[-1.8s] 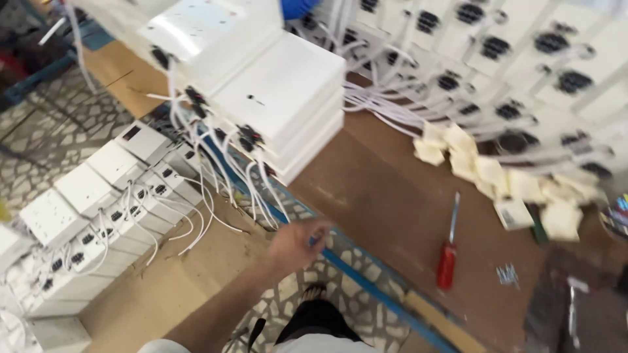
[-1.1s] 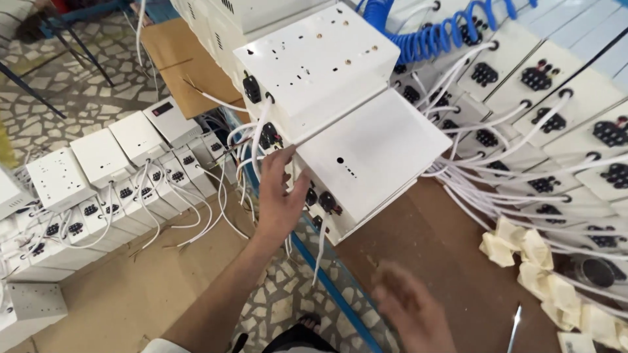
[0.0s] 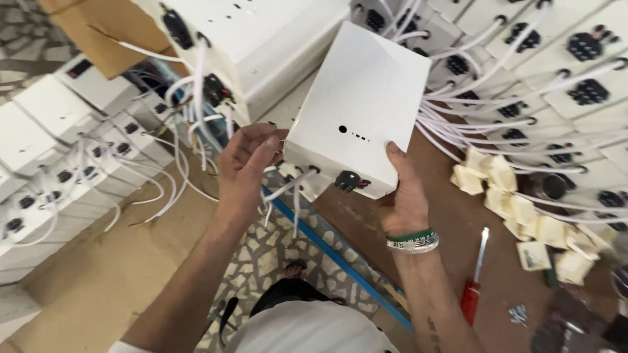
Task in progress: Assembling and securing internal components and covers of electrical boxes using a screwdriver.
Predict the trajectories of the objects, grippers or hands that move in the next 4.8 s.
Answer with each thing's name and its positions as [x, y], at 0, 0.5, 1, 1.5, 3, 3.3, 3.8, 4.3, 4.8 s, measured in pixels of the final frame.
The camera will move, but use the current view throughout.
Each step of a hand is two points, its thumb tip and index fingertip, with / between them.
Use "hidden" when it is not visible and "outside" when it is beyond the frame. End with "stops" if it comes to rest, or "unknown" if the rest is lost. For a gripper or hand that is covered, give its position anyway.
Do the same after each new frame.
white metal electrical box with cable: [357, 108] [489, 197] [463, 203] [476, 202] stops
small cream plastic cover: hidden hidden hidden hidden [537, 331] [513, 349] [495, 338] [496, 351] outside
red-handled screwdriver: [475, 279] [475, 279] [475, 279] [475, 279] [475, 279] [506, 295] [569, 338] [573, 335] [566, 336]
left hand: [272, 141]/[275, 130] [416, 283]/[411, 234] [403, 265]/[398, 248] [417, 266]/[411, 251] [554, 342]/[533, 308] [526, 341]/[513, 326] [507, 326]/[497, 316] [506, 335]/[500, 333] [486, 339]/[478, 335]
right hand: [393, 148]/[380, 138] [533, 257]/[526, 253] [467, 253]/[514, 243] [564, 279]/[548, 275] [566, 334]/[566, 329] [501, 310]/[515, 296] [558, 347]/[560, 346] [556, 344]/[564, 343] [549, 344]/[556, 343]

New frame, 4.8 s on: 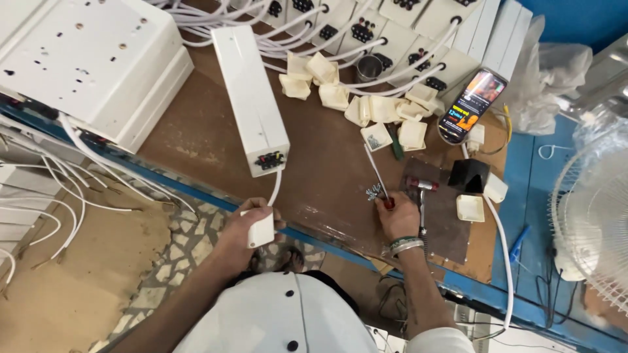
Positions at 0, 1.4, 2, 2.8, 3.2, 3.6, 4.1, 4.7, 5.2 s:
small cream plastic cover: [259, 228] [204, 246] [183, 222] [159, 215] [166, 210] [169, 207] [202, 229] [224, 219] [231, 211]
red-handled screwdriver: [381, 183] [282, 226] [222, 217] [230, 241] [232, 241] [238, 237] [277, 246] [307, 264] [294, 270]
left hand: [265, 209]/[266, 210] [226, 250]/[231, 245] [198, 228]/[197, 222] [156, 183]/[169, 191] [164, 181]/[172, 182] [162, 180]/[176, 174] [186, 210]/[213, 214] [217, 196]/[242, 204] [225, 197]/[239, 201]
right hand: [377, 198]/[384, 195] [245, 247]/[255, 232] [207, 242]/[208, 223] [213, 267]/[219, 236] [218, 264]/[229, 246] [231, 261]/[230, 247] [272, 267]/[272, 251] [297, 289]/[308, 268] [294, 297]/[301, 273]

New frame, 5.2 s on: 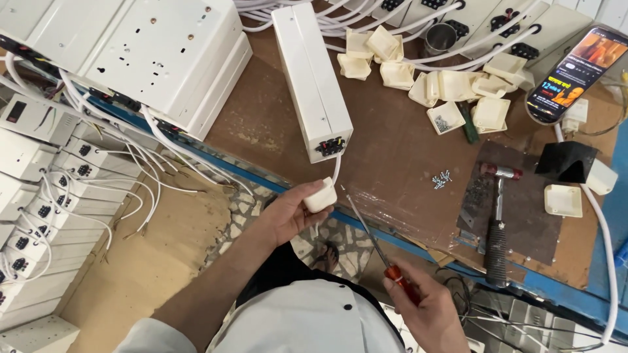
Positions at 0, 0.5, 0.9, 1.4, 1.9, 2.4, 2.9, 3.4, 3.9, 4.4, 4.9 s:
small cream plastic cover: [321, 196] [327, 194] [332, 194] [335, 161] [333, 149] [332, 147] [331, 148] [330, 144] [333, 145] [328, 143] [326, 141]
red-handled screwdriver: [383, 257] [382, 257] [382, 251] [377, 226] [375, 218] [372, 217] [374, 223] [365, 219] [376, 219] [369, 216] [421, 240]
left hand: [317, 183]/[326, 187] [325, 184]/[331, 188] [333, 189]/[337, 189] [338, 160]/[334, 163] [342, 151]/[337, 154] [342, 150]/[336, 154] [341, 149]/[335, 153] [335, 146]/[333, 149] [337, 146]/[336, 148] [331, 145]/[331, 148] [327, 148]/[331, 149]
right hand: [388, 284]/[393, 261] [384, 283]/[389, 260] [385, 277]/[398, 257] [380, 250]/[389, 231] [374, 240]/[387, 229] [384, 237]/[377, 241] [393, 232]/[378, 238] [379, 233]/[362, 234] [387, 225]/[372, 234] [388, 216]/[373, 224] [424, 248]/[412, 247]

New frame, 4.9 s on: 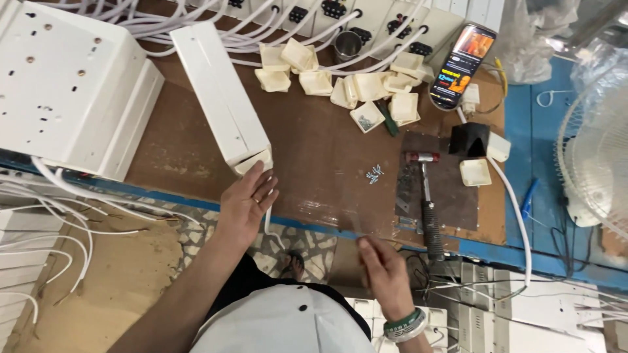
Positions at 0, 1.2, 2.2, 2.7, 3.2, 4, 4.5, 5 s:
small cream plastic cover: [253, 164] [256, 165] [256, 165] [256, 165] [256, 165] [260, 170] [251, 178] [260, 172]
red-handled screwdriver: [361, 238] [379, 245] [380, 241] [371, 241] [329, 248] [290, 248] [279, 246] [287, 249]
left hand: [257, 170]/[263, 169] [353, 170]/[358, 172] [354, 168]/[358, 166] [343, 165]/[353, 169] [286, 194]/[295, 194] [249, 180]/[259, 182] [239, 184]/[251, 187] [251, 200]/[263, 200]
right hand: [365, 245]/[355, 247] [388, 255]/[375, 253] [389, 251]/[374, 246] [377, 254]/[367, 250] [345, 257]/[335, 266] [294, 263]/[295, 255] [282, 260]/[288, 251] [290, 262]/[293, 259]

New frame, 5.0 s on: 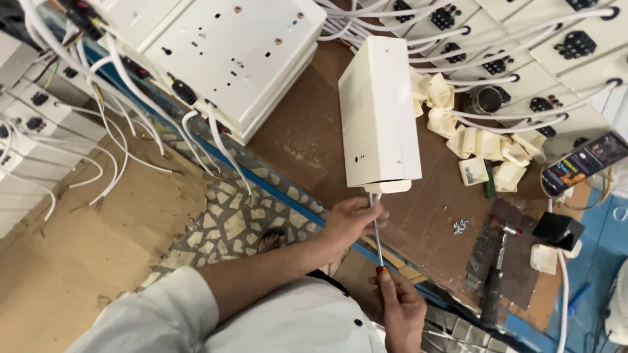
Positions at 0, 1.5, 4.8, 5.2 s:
red-handled screwdriver: [380, 260] [385, 255] [373, 244] [375, 242]
left hand: [379, 206]/[380, 209] [376, 198]/[378, 204] [415, 58]/[394, 56] [413, 62]/[396, 54]
right hand: [383, 274]/[380, 271] [393, 274]/[378, 277] [382, 256]/[368, 257] [388, 260]/[370, 260]

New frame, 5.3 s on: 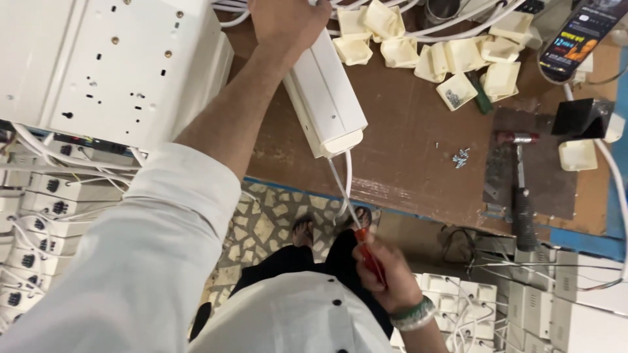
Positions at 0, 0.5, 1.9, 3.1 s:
white metal electrical box with cable: [319, 80] [317, 82] [312, 84] [315, 93]
red-handled screwdriver: [357, 225] [355, 224] [403, 216] [424, 214]
left hand: [325, 1]/outside [321, 1]/outside [307, 10]/outside [302, 18]/outside
right hand: [369, 239]/[355, 245] [373, 234]/[359, 238] [422, 227]/[414, 228] [444, 220]/[427, 230]

